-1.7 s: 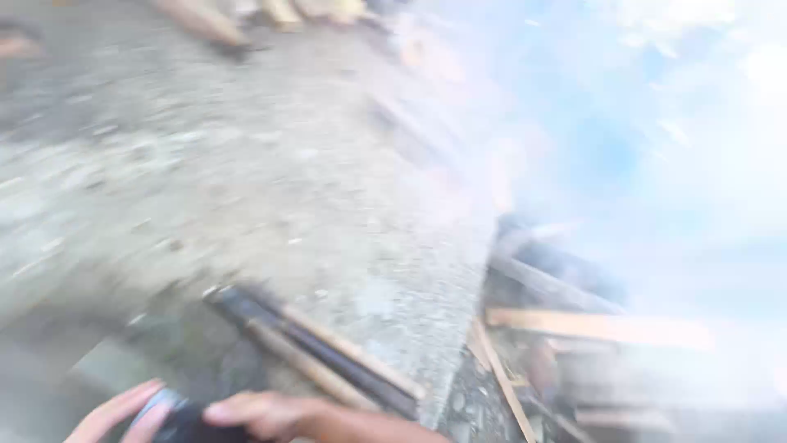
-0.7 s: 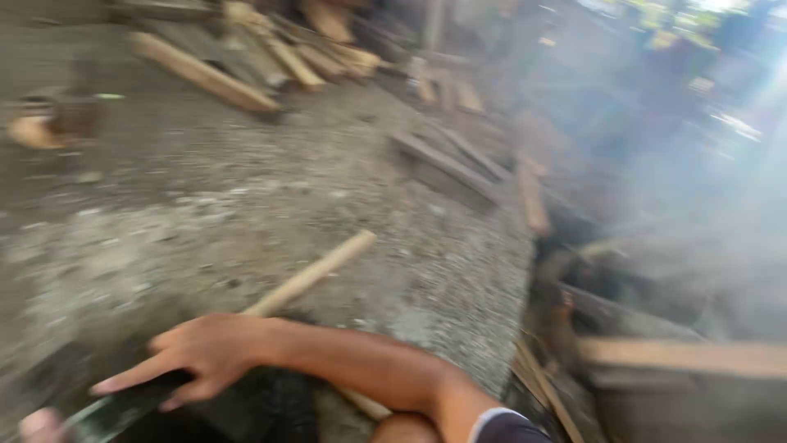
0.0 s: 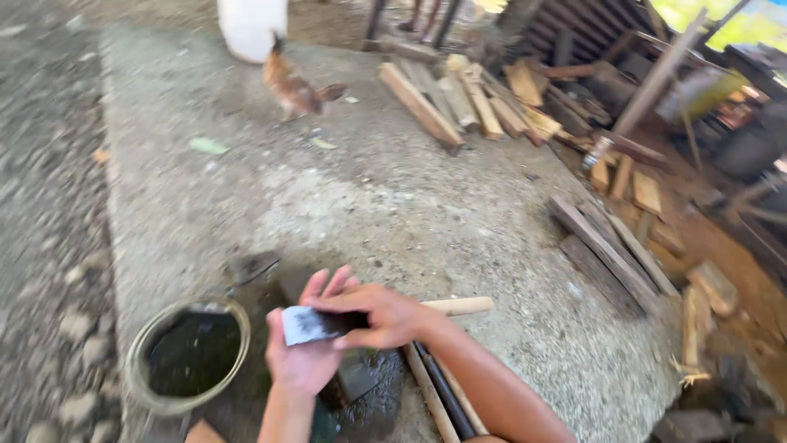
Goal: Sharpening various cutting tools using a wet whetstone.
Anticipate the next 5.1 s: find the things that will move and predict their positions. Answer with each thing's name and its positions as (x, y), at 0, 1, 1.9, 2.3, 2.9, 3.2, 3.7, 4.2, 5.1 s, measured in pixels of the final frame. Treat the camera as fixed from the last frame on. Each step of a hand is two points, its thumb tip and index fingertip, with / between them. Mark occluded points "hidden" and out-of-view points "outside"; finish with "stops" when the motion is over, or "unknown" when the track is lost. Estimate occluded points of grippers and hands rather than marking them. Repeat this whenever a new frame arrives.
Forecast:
wide chisel with long wooden handle: (350, 321) (405, 316) (398, 319) (397, 325) (400, 343) (395, 348) (379, 349) (350, 372) (343, 387)
left hand: (268, 309)/(324, 273) (379, 314)/(401, 272) (369, 336)/(400, 278) (375, 323)/(404, 288) (376, 315)/(382, 300) (379, 320)/(382, 300) (358, 318)/(350, 295) (317, 343)/(323, 336) (325, 352)/(324, 340)
right hand: (341, 351)/(311, 303) (416, 340)/(405, 294) (409, 345)/(396, 302) (406, 349)/(393, 307) (410, 322)/(388, 329) (407, 333)/(386, 344) (367, 354)/(366, 318) (338, 387)/(345, 338) (329, 400)/(333, 354)

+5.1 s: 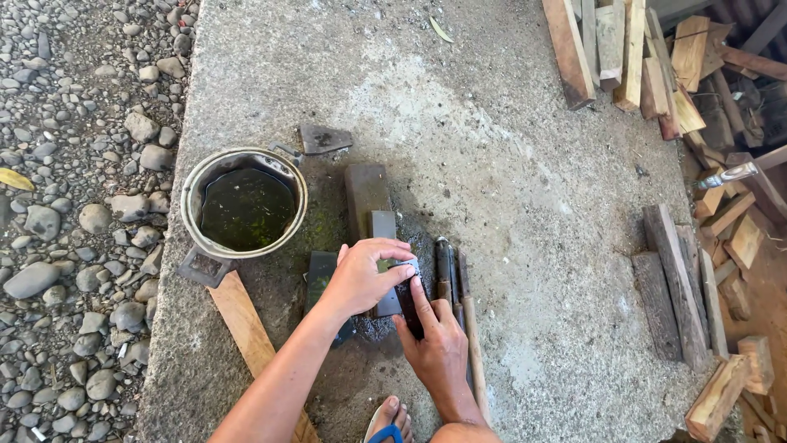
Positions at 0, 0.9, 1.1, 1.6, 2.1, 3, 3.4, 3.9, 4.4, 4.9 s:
wide chisel with long wooden handle: (416, 314) (433, 314) (435, 316) (440, 319) (448, 321) (425, 326) (411, 339) (432, 328) (429, 334) (401, 330)
dark narrow whetstone: (320, 281) (321, 281) (297, 276) (288, 285) stops
green flat whetstone: (341, 330) (341, 330) (341, 330) (366, 321) (428, 267) (416, 280) (411, 262) (409, 275) (408, 271) (407, 267)
left hand: (410, 273)/(411, 260) (333, 307)/(296, 271) (308, 302)/(281, 266) (347, 315)/(349, 311) (410, 267)/(376, 259) (381, 310)/(370, 279) (380, 310)/(372, 281) (379, 316)/(367, 279) (379, 319)/(367, 277) (379, 311)/(369, 272)
right hand: (396, 319)/(417, 278) (413, 318)/(432, 280) (417, 321)/(435, 283) (421, 324)/(440, 286) (429, 326)/(447, 288) (399, 302)/(404, 263) (402, 319)/(406, 280) (403, 309)/(407, 271) (402, 308)/(405, 268) (400, 322)/(399, 280)

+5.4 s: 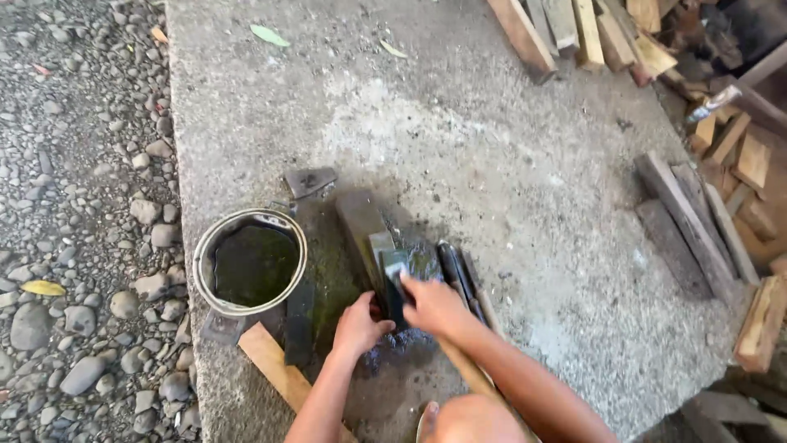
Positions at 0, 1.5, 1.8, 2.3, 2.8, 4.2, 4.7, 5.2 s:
wide chisel with long wooden handle: (440, 335) (443, 342) (446, 345) (438, 311) (417, 324) (427, 303) (419, 337) (422, 310)
right hand: (410, 325)/(404, 286) (413, 325)/(409, 296) (418, 324)/(413, 293) (424, 287)/(423, 261) (413, 313)/(413, 283) (417, 309)/(421, 283) (413, 324)/(414, 294) (415, 314)/(417, 287)

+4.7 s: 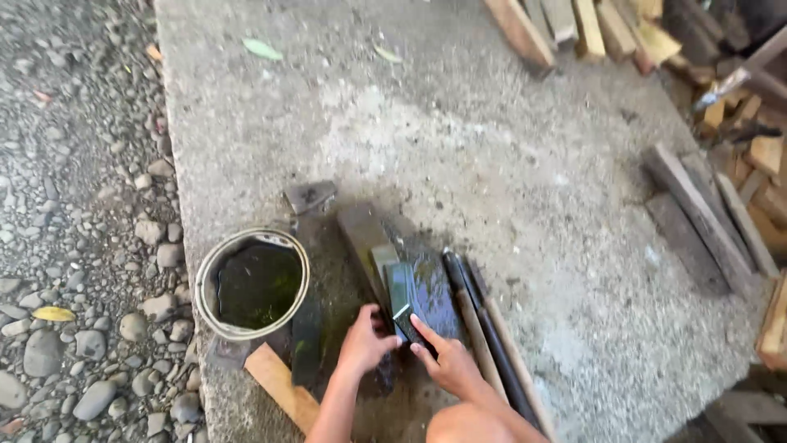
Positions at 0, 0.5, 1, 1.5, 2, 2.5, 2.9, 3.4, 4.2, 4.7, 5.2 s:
wide chisel with long wooden handle: (421, 341) (423, 312) (442, 335) (415, 320) (428, 319) (437, 322) (446, 332) (438, 342) (424, 349) (450, 328) (450, 342)
green flat whetstone: (402, 295) (404, 292) (390, 289) (390, 289) (392, 302) (392, 295) (394, 300) (392, 293) (387, 297) (366, 292) (366, 292)
left hand: (400, 332)/(379, 298) (399, 337)/(377, 303) (406, 298)/(389, 276) (395, 299)/(386, 304) (393, 339)/(373, 328) (394, 334)/(377, 325) (393, 338)/(378, 329) (392, 336)/(380, 325) (379, 319)/(370, 315) (408, 303)/(398, 284) (432, 312)/(434, 296)
right hand: (414, 327)/(414, 297) (416, 317)/(417, 290) (432, 316)/(421, 285) (412, 334)/(410, 287) (402, 319)/(401, 282) (406, 320)/(400, 284) (406, 315)/(405, 279) (406, 329)/(391, 292) (413, 343)/(402, 301) (452, 320)/(437, 304) (459, 331)/(438, 317)

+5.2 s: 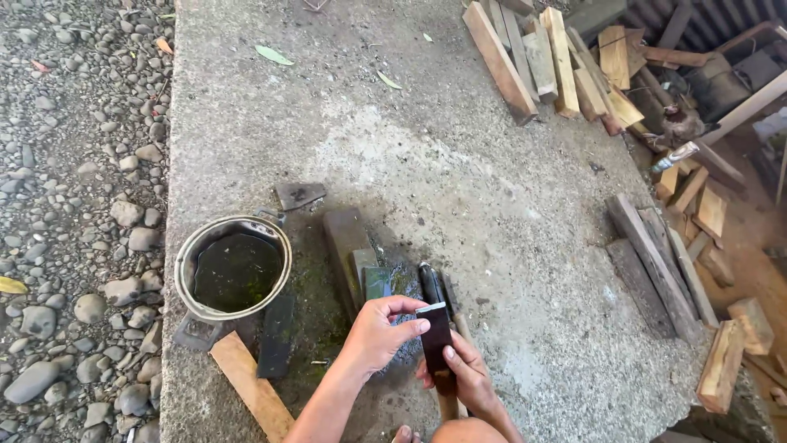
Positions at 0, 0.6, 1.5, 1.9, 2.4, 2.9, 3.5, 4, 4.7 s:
wide chisel with long wooden handle: (439, 357) (454, 356) (403, 348) (401, 338) (396, 315) (402, 354) (400, 355) (402, 314) (408, 363)
green flat whetstone: (379, 289) (379, 289) (372, 314) (380, 296) (381, 307) (384, 317) (386, 312) (373, 294) (373, 294)
left hand: (426, 325)/(429, 311) (454, 331)/(455, 318) (367, 331)/(354, 316) (369, 343)/(358, 340) (371, 345)/(364, 349) (372, 350)/(364, 353) (373, 345)/(364, 349) (371, 336)/(362, 338) (391, 327)/(390, 313)
right hand: (447, 347)/(427, 333) (465, 354)/(445, 345) (393, 335)/(393, 309) (390, 331)/(393, 303) (388, 325)/(392, 298) (397, 339)/(403, 311) (395, 341)/(399, 315) (391, 320)/(402, 290) (424, 340)/(391, 378)

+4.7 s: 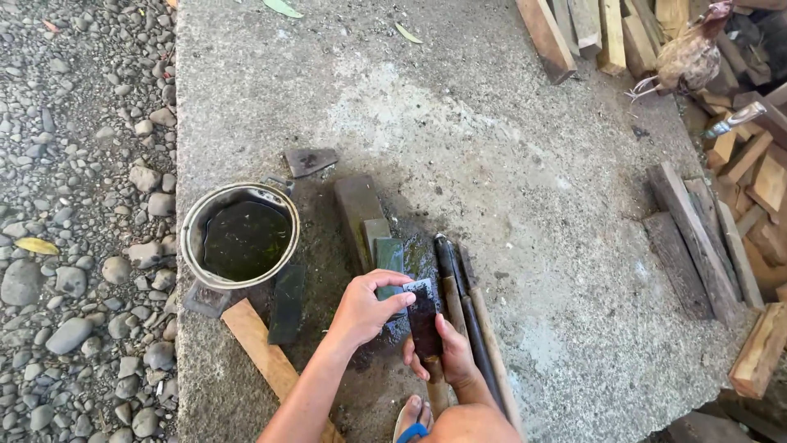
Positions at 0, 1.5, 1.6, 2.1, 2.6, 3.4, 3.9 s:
wide chisel with long wooden handle: (427, 335) (407, 337) (408, 335) (425, 299) (448, 325) (442, 306) (451, 317)
green flat whetstone: (390, 265) (390, 265) (390, 265) (390, 265) (411, 262) (397, 264) (397, 264)
left hand: (410, 299)/(410, 285) (403, 300)/(397, 286) (401, 297)/(389, 291) (373, 283)/(365, 276) (399, 305)/(387, 293) (413, 279)/(404, 264) (433, 287)/(431, 274)
right hand: (445, 313)/(410, 348) (423, 316)/(395, 325) (418, 316)/(393, 318) (422, 315)/(417, 275) (426, 315)/(422, 274) (450, 294)/(430, 294) (462, 308)/(437, 304)

